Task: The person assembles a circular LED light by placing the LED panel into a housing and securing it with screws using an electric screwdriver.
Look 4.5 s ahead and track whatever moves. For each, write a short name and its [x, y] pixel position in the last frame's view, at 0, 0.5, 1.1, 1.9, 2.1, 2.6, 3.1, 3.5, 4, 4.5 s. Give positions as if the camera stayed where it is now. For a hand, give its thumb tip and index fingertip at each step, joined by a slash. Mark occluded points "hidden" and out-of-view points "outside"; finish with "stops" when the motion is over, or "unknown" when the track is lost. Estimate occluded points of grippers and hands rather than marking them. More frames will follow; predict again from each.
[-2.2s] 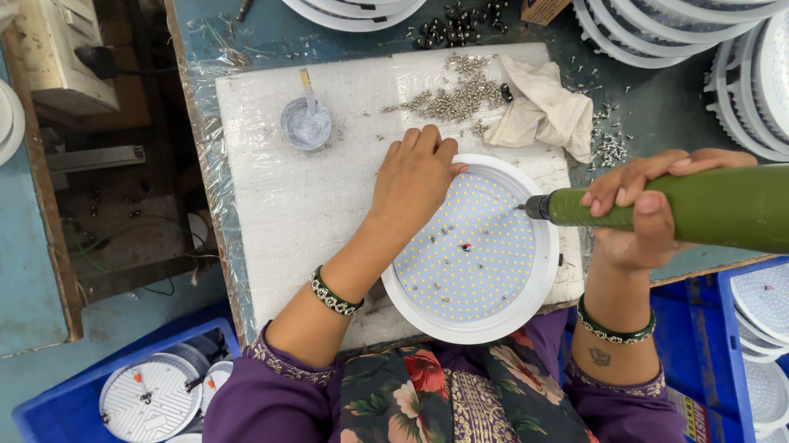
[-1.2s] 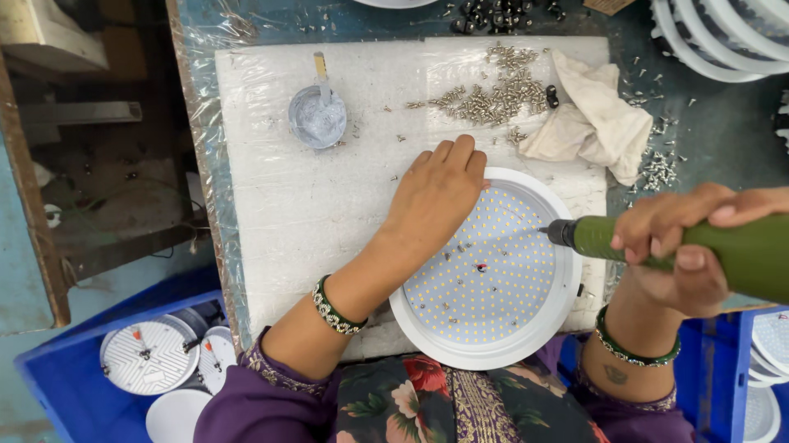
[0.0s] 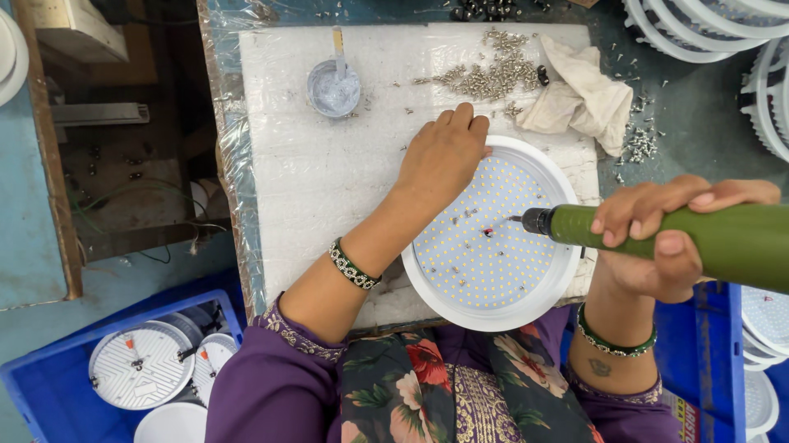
green electric screwdriver: [672, 235] [661, 225] [617, 188] [632, 227] [631, 225] [627, 225] [623, 223] [621, 222] [617, 219] [611, 218]
left hand: [489, 153]/[474, 136] [488, 154]/[475, 136] [482, 146]/[473, 131] [476, 140]/[476, 133] stops
right hand: [670, 232]/[712, 203] [667, 258]/[692, 199] [637, 218]/[639, 175] [698, 252]/[676, 204] [729, 285]/[677, 203] [714, 286]/[676, 205] [665, 261]/[669, 204] [613, 232]/[665, 195] [672, 261]/[660, 194] [664, 252]/[658, 191]

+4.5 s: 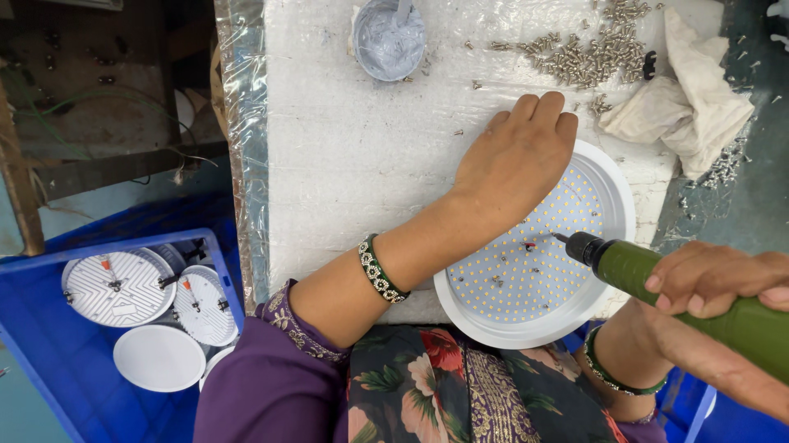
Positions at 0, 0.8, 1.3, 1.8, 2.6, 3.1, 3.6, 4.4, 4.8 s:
green electric screwdriver: [697, 300] [692, 313] [709, 307] [698, 308] [701, 312] [702, 312] [736, 365] [698, 370] [696, 389]
right hand: [759, 373]/[768, 287] [669, 339]/[759, 318] outside/[739, 326] [727, 342]/[737, 330] [770, 394]/[766, 310] [746, 378]/[762, 318] outside outside/[766, 369] outside/[768, 405]

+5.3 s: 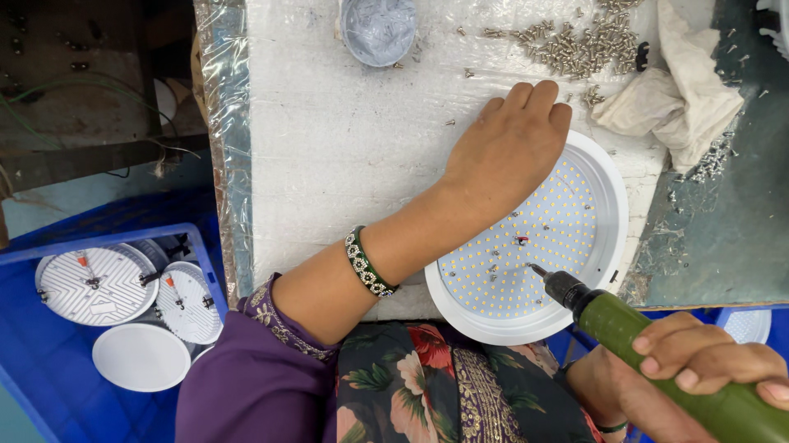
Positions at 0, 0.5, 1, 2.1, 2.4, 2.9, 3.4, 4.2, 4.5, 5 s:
green electric screwdriver: [676, 369] [662, 370] [614, 368] [685, 297] [680, 288] [681, 284] [681, 273] [677, 256] [667, 274] [685, 258]
left hand: [544, 140]/[545, 128] [550, 139]/[552, 125] [559, 141]/[561, 129] [573, 148]/[561, 128] [570, 147]/[560, 127] [573, 145]/[560, 127] [572, 140]/[560, 123] [574, 137]/[561, 124] [557, 130]/[556, 129] [568, 144]/[548, 128]
right hand: [729, 425]/[753, 381] [722, 424]/[744, 386] [576, 362]/[607, 378] [768, 424]/[714, 309] [745, 392]/[718, 297] [767, 413]/[723, 303] [776, 385]/[724, 292] [719, 279]/[709, 277] [751, 364]/[723, 288] outside/[756, 262]

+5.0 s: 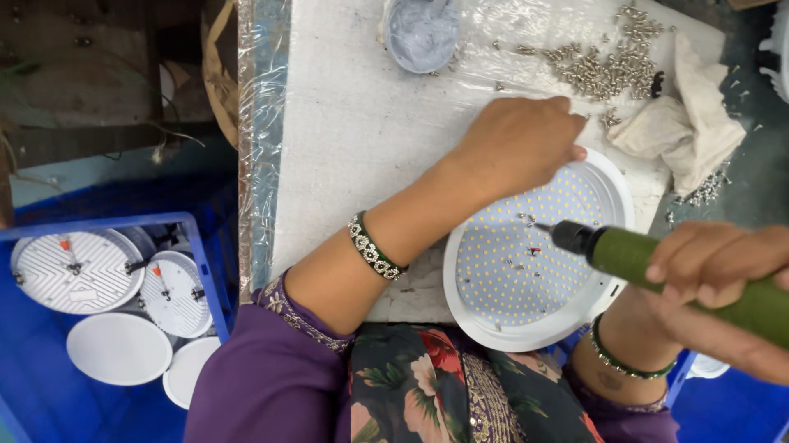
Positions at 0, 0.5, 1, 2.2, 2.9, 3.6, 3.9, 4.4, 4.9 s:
green electric screwdriver: [693, 273] [686, 215] [673, 216] [666, 392] [660, 364] [621, 382] [651, 376] [628, 415] [615, 405]
left hand: [581, 159]/[562, 143] [578, 146]/[561, 140] [576, 141]/[555, 139] [589, 179]/[570, 152] [587, 173]/[571, 142] [598, 176]/[591, 140] [597, 176]/[592, 139] [598, 175]/[592, 140] [604, 172]/[591, 140]
right hand: outside/[761, 279] outside/[730, 213] outside/[707, 213] outside/[736, 404] [722, 410]/[726, 361] [657, 403]/[670, 391] [691, 397]/[724, 378] outside/[697, 425] [637, 434]/[670, 409]

